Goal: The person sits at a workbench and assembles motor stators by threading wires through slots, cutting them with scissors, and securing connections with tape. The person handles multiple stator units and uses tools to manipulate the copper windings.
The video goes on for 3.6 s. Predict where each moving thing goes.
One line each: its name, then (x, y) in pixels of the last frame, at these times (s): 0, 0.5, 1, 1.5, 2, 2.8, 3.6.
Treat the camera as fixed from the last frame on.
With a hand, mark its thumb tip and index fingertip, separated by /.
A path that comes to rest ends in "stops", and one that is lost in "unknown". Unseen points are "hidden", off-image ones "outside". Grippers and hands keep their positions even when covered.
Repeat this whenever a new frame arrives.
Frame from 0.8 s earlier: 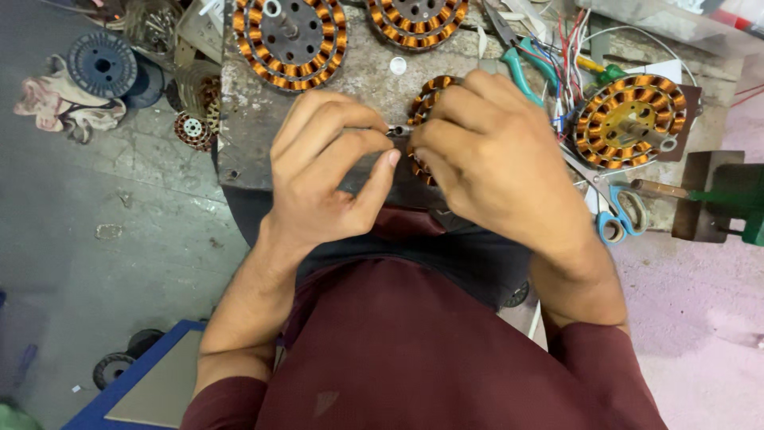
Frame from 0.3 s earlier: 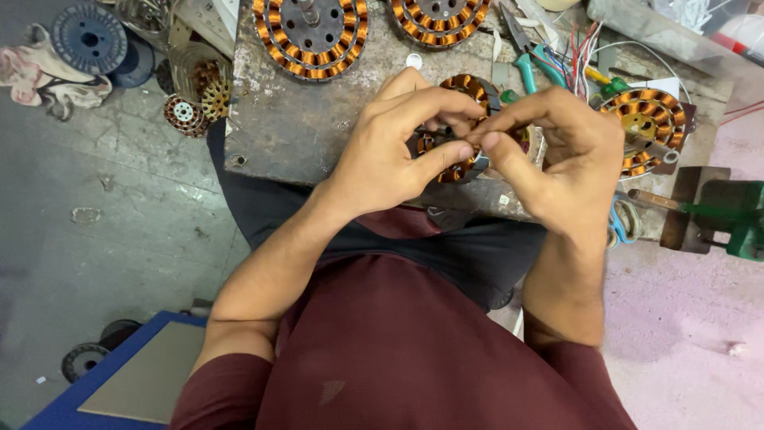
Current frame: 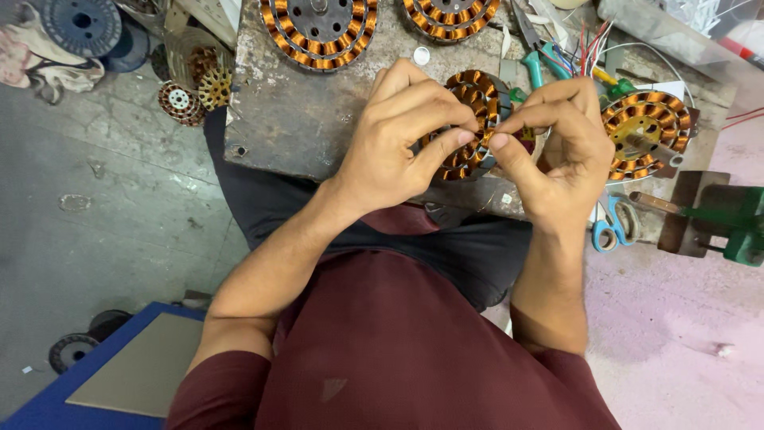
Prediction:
copper-wound motor stator: (473, 124) (474, 124) (480, 124) (477, 129) (488, 136) stops
left hand: (469, 139)/(467, 124) (446, 132)/(460, 122) (467, 135)/(472, 126) (476, 140)/(498, 103) (483, 153)/(516, 101) (484, 180)/(523, 168) (468, 145)/(469, 133)
right hand: (491, 139)/(507, 132) (558, 144)/(573, 143) (509, 152)/(523, 144) (497, 152)/(506, 136) (511, 148)/(521, 142) (562, 162)/(587, 142) (483, 151)/(497, 136)

